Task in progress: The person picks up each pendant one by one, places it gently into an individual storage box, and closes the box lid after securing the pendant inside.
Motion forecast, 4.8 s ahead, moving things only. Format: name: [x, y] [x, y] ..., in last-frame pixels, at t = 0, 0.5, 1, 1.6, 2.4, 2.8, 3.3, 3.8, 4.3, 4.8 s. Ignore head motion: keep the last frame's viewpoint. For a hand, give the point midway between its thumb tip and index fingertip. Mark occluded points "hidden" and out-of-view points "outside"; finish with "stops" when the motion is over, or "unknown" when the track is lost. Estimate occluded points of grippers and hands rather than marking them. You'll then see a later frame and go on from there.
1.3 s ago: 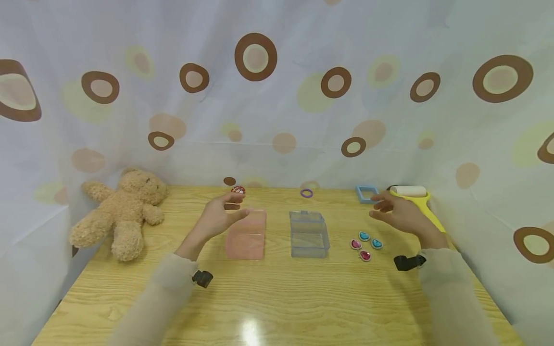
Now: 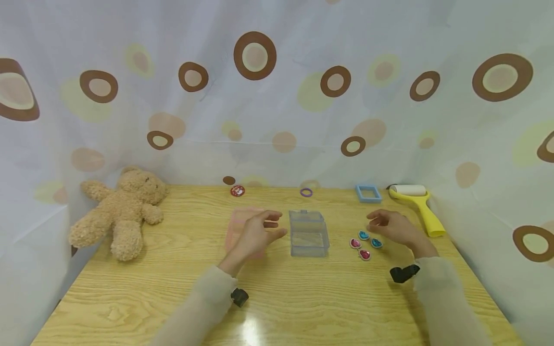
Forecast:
blue heart pendant: [364, 235] [364, 235] [364, 235] [364, 235] [363, 235] [363, 234] [356, 226] [342, 223] [324, 225] [316, 232]
left hand: [291, 220] [297, 226] [302, 231] stops
right hand: [369, 220] [367, 226] [364, 231] [363, 234] [363, 234] [362, 232] [356, 225] [344, 222] [327, 225] [319, 231]

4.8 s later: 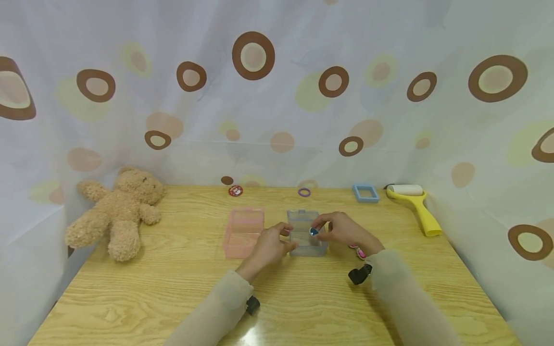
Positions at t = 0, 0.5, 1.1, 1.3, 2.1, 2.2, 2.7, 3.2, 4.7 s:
blue heart pendant: [314, 232] [310, 237] [310, 239] stops
right hand: [317, 231] [313, 236] [313, 238] [314, 238] [322, 228] [324, 226] [338, 221] [355, 221] [374, 240]

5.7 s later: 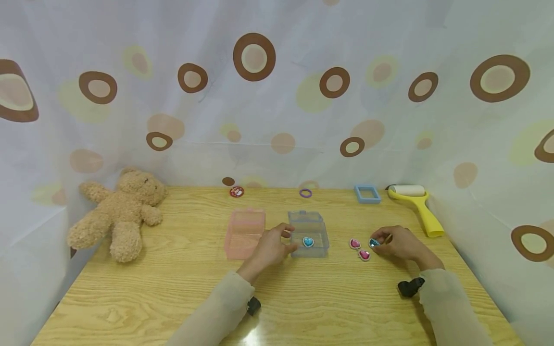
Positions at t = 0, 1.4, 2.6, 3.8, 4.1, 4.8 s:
blue heart pendant: [374, 243] [347, 227] [314, 233] [318, 251] stops
right hand: [374, 242] [349, 226] [317, 233] [315, 235] [317, 233] [330, 222]

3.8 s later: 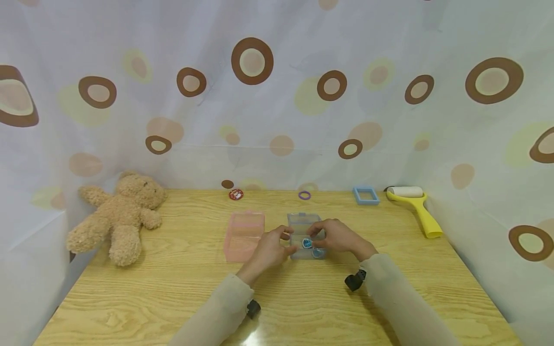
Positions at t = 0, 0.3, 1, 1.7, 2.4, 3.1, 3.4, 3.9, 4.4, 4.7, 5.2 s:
pink heart pendant: [354, 246] [354, 246] [354, 246] [354, 246] [354, 246] [354, 246] [354, 245] [354, 244] [352, 239] [346, 234] [332, 229]
left hand: [302, 236] [302, 236] [291, 233] [265, 226] [239, 223] [239, 232] stops
right hand: [314, 237] [316, 235] [329, 223] [342, 223] [349, 227] [354, 240] [355, 243] [354, 243] [353, 237] [349, 233] [335, 228]

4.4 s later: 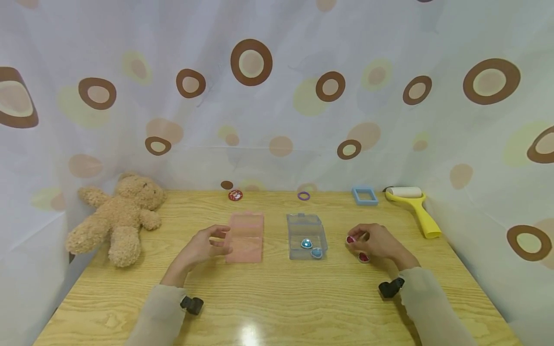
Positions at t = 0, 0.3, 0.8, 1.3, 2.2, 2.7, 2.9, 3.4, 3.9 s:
pink heart pendant: [351, 239] [345, 234] [331, 229] [314, 229] [282, 229] [264, 233] [258, 235] [250, 242] [247, 244]
right hand: [352, 238] [348, 233] [334, 229] [317, 229] [286, 230] [270, 233] [264, 235] [255, 242] [254, 243]

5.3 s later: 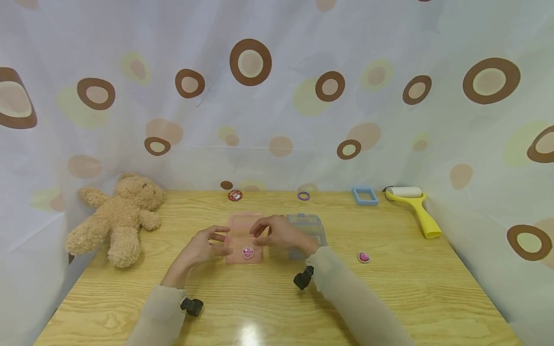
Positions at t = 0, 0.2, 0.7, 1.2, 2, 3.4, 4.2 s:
right hand: [260, 236] [267, 233] [285, 227] [303, 225] [333, 224] [364, 254] [362, 252]

